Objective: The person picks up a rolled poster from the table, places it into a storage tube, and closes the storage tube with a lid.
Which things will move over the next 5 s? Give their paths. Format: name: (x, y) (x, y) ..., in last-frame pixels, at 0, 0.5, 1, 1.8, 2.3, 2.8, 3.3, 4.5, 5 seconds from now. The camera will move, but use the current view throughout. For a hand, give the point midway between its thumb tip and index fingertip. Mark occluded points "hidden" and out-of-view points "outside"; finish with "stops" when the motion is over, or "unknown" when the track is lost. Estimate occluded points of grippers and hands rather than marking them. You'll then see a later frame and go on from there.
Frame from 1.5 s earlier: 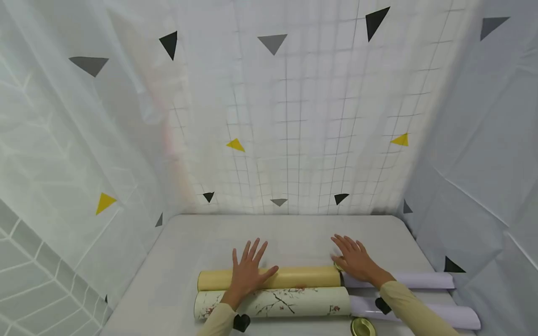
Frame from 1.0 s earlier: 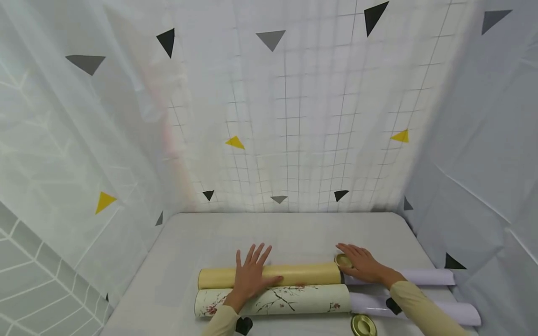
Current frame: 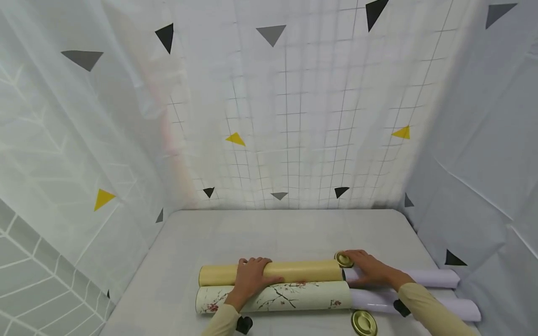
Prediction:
rolled white poster: (402, 278) (400, 275) (393, 268) (382, 264) (383, 261) (382, 260) (372, 259) (366, 255) (365, 257)
left hand: (283, 272) (282, 271) (280, 266) stops
right hand: (349, 270) (353, 268) (347, 261) (338, 255) (350, 253) (374, 255) (369, 260) (343, 255) (342, 258)

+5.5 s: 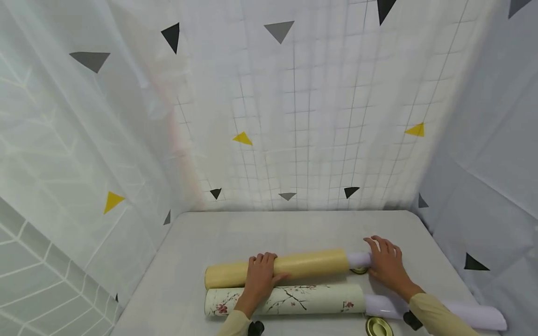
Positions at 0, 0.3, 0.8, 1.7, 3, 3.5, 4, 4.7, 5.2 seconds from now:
rolled white poster: (364, 260) (363, 260) (364, 259) (363, 258) (351, 264) (350, 262) (349, 263) (348, 265) hidden
right hand: (374, 255) (378, 259) (381, 260) (377, 259) (352, 264) (351, 262) (349, 261) (342, 266) (339, 267)

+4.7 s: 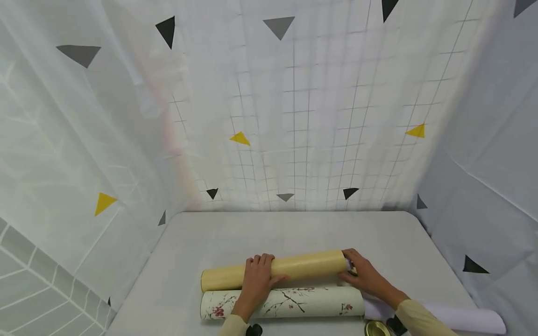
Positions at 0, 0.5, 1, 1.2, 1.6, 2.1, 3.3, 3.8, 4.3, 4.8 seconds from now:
small gold lid: (354, 271) (353, 271) (351, 268) (351, 268) (351, 262) (351, 260) (353, 263) (355, 262) (354, 261) (351, 259)
right hand: (342, 265) (339, 266) (339, 263) (340, 263) (345, 257) (350, 253) (353, 265) (355, 260) (354, 259) (353, 255)

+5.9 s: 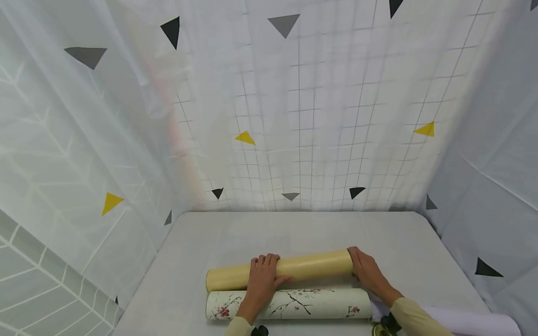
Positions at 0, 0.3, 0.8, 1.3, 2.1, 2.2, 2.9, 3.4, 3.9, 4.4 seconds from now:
right hand: (353, 252) (354, 252) (350, 250) (347, 250) (343, 249) (343, 248) (340, 245) (343, 248) (343, 249) (340, 253)

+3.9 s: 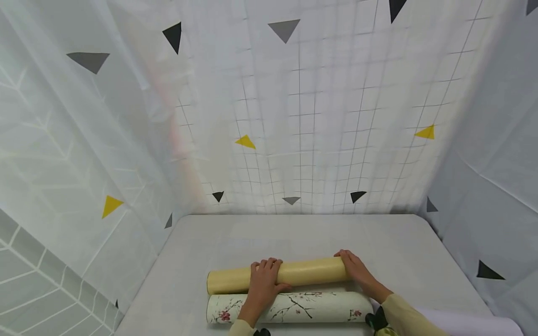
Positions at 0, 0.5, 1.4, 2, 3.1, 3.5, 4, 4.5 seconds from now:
left hand: (293, 275) (292, 275) (296, 277) (309, 306) stops
right hand: (343, 253) (340, 258) (340, 257) (340, 254) (376, 292) (383, 316) (381, 304) (370, 290)

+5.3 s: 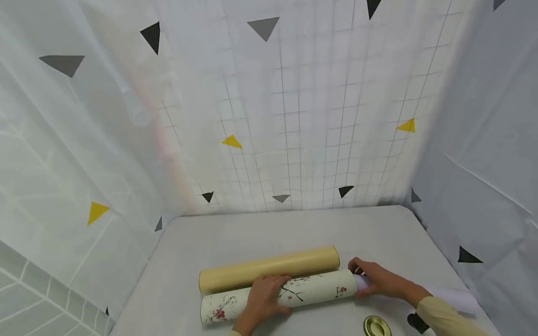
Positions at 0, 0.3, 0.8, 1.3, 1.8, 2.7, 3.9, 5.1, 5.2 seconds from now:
rolled white poster: (415, 293) (415, 293) (412, 291) (401, 285) (398, 284) (389, 283) (377, 277) (365, 279) (364, 280)
right hand: (357, 283) (360, 281) (373, 286) (359, 282) (363, 282) (357, 284) (392, 278) (369, 284) (366, 284)

